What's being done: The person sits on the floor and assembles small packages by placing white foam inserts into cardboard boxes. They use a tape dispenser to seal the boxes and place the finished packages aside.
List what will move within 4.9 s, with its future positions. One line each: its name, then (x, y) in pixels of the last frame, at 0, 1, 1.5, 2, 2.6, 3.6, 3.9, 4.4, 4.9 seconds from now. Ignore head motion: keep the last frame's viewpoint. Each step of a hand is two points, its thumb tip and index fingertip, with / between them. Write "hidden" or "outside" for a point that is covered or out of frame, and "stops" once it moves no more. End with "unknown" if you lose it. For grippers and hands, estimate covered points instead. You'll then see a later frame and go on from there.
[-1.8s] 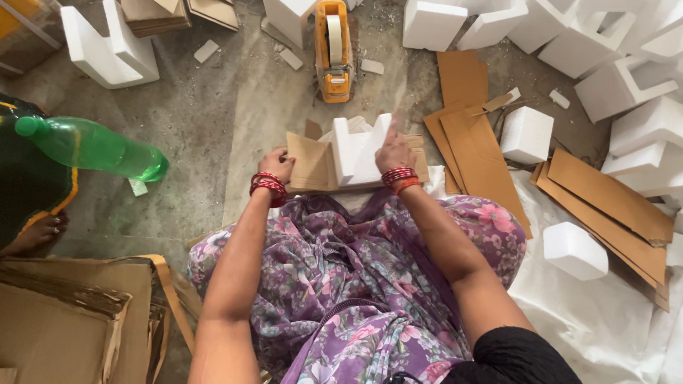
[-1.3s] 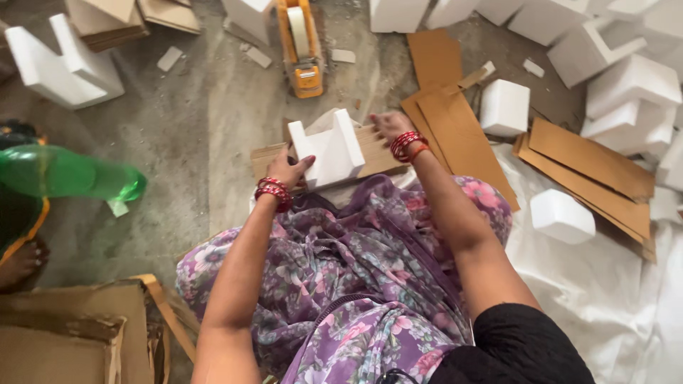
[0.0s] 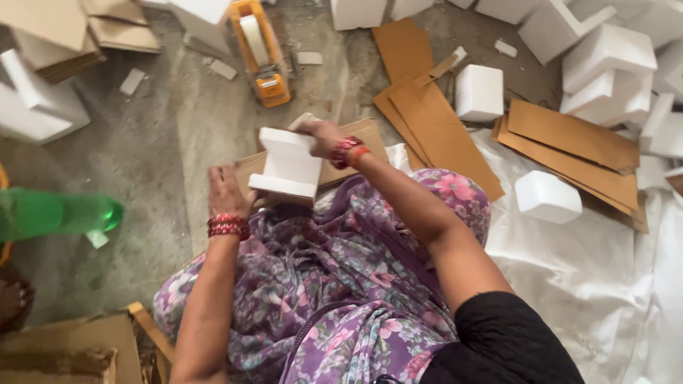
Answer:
white U-shaped foam insert: (288, 165) (304, 167) (302, 169) (304, 166) (304, 167) (294, 159) (301, 154) (296, 156) (291, 169)
tan cardboard wrapping strip: (283, 198) (311, 199) (310, 201) (312, 198) (307, 200) (304, 192) (313, 188) (314, 185) (320, 208)
long brown cardboard strip: (448, 139) (450, 135) (607, 133) (600, 143) (495, 132) stops
long brown cardboard strip: (399, 126) (399, 126) (399, 126) (508, 113) (452, 174) stops
left hand: (257, 190)/(241, 163) (286, 216)/(296, 148) (285, 217)/(293, 155) (287, 218)/(291, 160) (289, 213)/(294, 161) (280, 201)/(290, 156) (287, 196)/(290, 157) (305, 182)/(296, 155) outside
right hand: (314, 147)/(297, 130) (428, 161)/(449, 116) (506, 125)/(542, 98) (528, 150)/(529, 146) (499, 187)/(509, 177) (534, 167)/(546, 161) (425, 148)/(424, 104) (318, 171)/(284, 134) (319, 167)/(285, 129)

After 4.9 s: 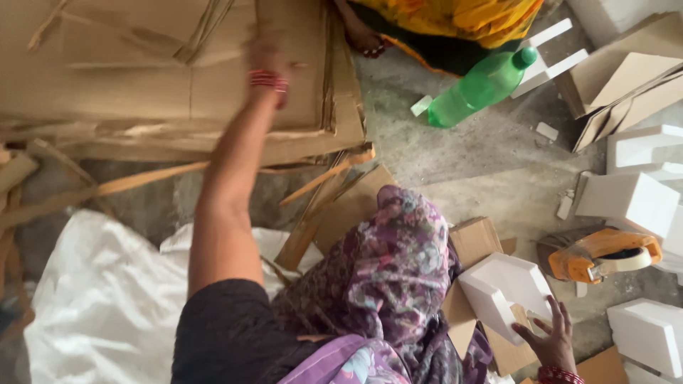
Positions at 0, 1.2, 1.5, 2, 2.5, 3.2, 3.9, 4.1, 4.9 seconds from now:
white U-shaped foam insert: (505, 293) (507, 283) (518, 287) (526, 278) (527, 292) (512, 284) (526, 299) (523, 300) (530, 306)
tan cardboard wrapping strip: (460, 318) (460, 308) (467, 309) (465, 314) (468, 313) (470, 310) (492, 309) (492, 313) (499, 324)
stack of short brown cardboard sheets: (229, 23) (280, 48) (586, 215) outside outside outside outside outside outside
left hand: (301, 55)/(278, 27) (248, 69)/(237, 64) (507, 177)/(515, 176) outside (507, 307)/(533, 287) (455, 290)/(473, 294) (484, 295)/(553, 296) (479, 296)/(538, 297) (489, 307)/(531, 302)
right hand: (514, 326)/(552, 294) (510, 313)/(546, 287) (512, 314)/(551, 294) (509, 297)/(555, 284) (495, 305)/(540, 284) (491, 303)/(543, 284) (518, 313)/(571, 312) (512, 346)/(537, 347) outside

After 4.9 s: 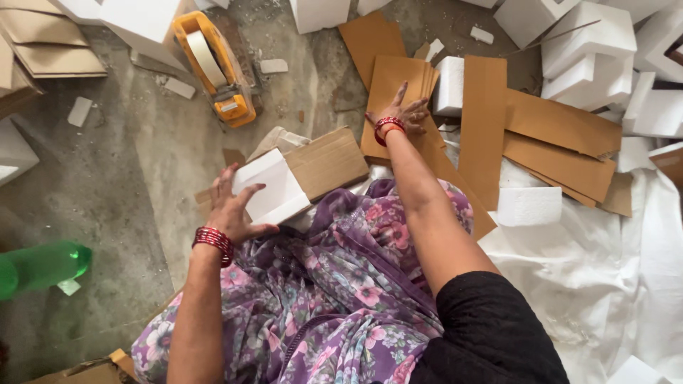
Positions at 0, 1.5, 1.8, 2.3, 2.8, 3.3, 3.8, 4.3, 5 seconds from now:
white U-shaped foam insert: (267, 188) (249, 211) (255, 218) (250, 226) (287, 213) (274, 196) (279, 195) (269, 198) (265, 197)
tan cardboard wrapping strip: (290, 218) hidden hidden (297, 252) (305, 243) (301, 246) (304, 248) (295, 252) (290, 256)
stack of short brown cardboard sheets: (399, 105) (382, 130) stops
short brown cardboard liner sheet: (397, 98) (274, 173) (273, 166) (268, 172) (271, 183) (271, 194) (277, 195) (269, 196) (264, 195)
left hand: (274, 231)/(263, 186) (260, 217)/(256, 178) (255, 192)/(249, 177) (249, 199)/(236, 172) (238, 185)/(236, 171) (250, 186)/(240, 168) (253, 183)/(241, 170) (250, 181)/(238, 169) (236, 186)/(242, 165)
right hand: (366, 114)/(409, 80) (287, 177)/(289, 165) (286, 179)/(285, 165) (286, 172)/(286, 171) (291, 193)/(288, 186) (282, 175)/(273, 171) (287, 187)/(298, 174) (277, 175)/(258, 149) (267, 167)/(259, 154)

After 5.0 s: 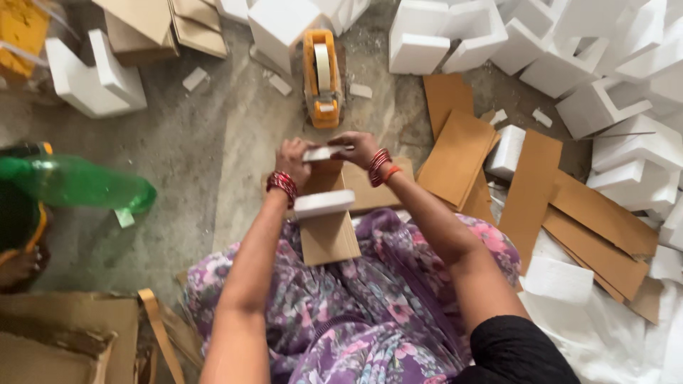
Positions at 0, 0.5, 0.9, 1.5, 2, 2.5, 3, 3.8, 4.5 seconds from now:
white U-shaped foam insert: (324, 179) (327, 180) (328, 181) (329, 177) (327, 175) (326, 172) (324, 178) (341, 176) (352, 180)
tan cardboard wrapping strip: (329, 238) (330, 237) (331, 237) (331, 234) (329, 230) (328, 228) (316, 231) (336, 231) (344, 237)
short brown cardboard liner sheet: (324, 177) (327, 178) (327, 179) (328, 176) (327, 174) (326, 171) (325, 176) (339, 173) (350, 178)
left hand: (305, 161)/(317, 144) (313, 165)/(324, 146) (309, 166)/(325, 148) (310, 164)/(326, 146) (307, 162)/(324, 144) (309, 163)/(324, 145) (306, 160)/(316, 145) (317, 154)/(324, 138) (339, 164)/(336, 146)
right hand: (335, 154)/(331, 141) (328, 91)/(331, 99) (345, 177)/(345, 175) (344, 163)/(351, 155) (333, 105)/(327, 117) (328, 119)/(324, 122) (326, 146)/(324, 145) (345, 113)/(343, 119) (327, 95)/(331, 100)

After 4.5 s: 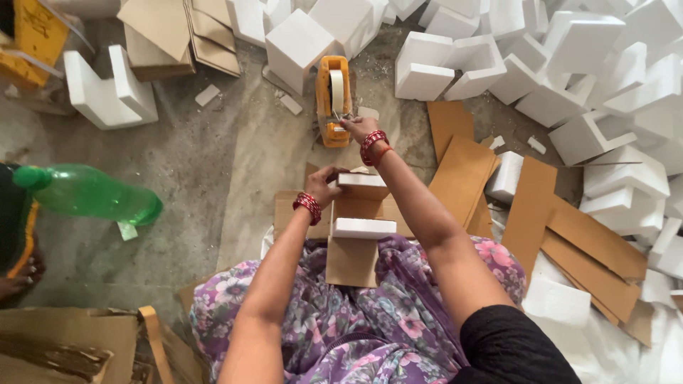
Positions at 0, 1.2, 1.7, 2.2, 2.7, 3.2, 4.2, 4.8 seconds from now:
left hand: (350, 189)/(347, 172) (346, 186)/(349, 169) (343, 195)/(355, 177) (350, 198)/(351, 179) (348, 197)/(345, 184) (347, 196)/(345, 182) (349, 206)/(340, 190) (329, 213)/(312, 206)
right hand: (340, 122)/(344, 127) (359, 197)/(358, 201) (351, 213)/(353, 201) (343, 212)/(338, 192) (353, 154)/(355, 157) (340, 138)/(342, 141) (346, 169)/(349, 158) (356, 184)/(356, 179)

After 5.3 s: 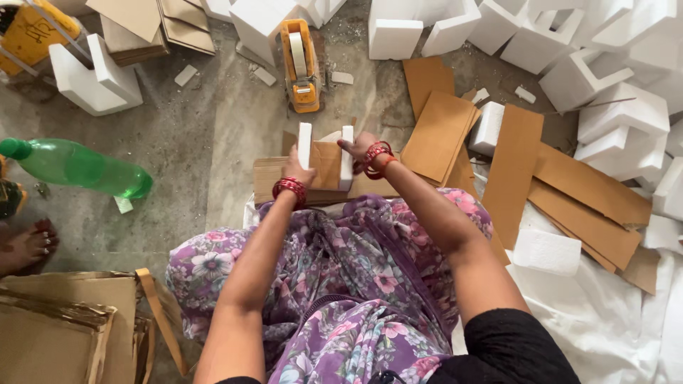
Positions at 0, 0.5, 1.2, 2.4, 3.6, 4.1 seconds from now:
white U-shaped foam insert: (324, 158) (310, 161) (306, 165) (317, 168) (315, 166) (318, 176)
tan cardboard wrapping strip: (323, 196) (322, 191) (303, 197) (320, 200) (317, 196) (317, 205)
short brown cardboard liner sheet: (326, 165) (305, 161) (309, 160) (316, 165) (316, 163) (320, 174)
left hand: (318, 169)/(296, 142) (289, 149)/(298, 129) (298, 148)/(306, 128) (296, 151)/(311, 133) stops
right hand: (338, 143)/(353, 152) (313, 147)/(312, 109) (313, 85)/(319, 94) (333, 169)/(332, 166) (315, 108)/(314, 111) (321, 150)/(322, 148)

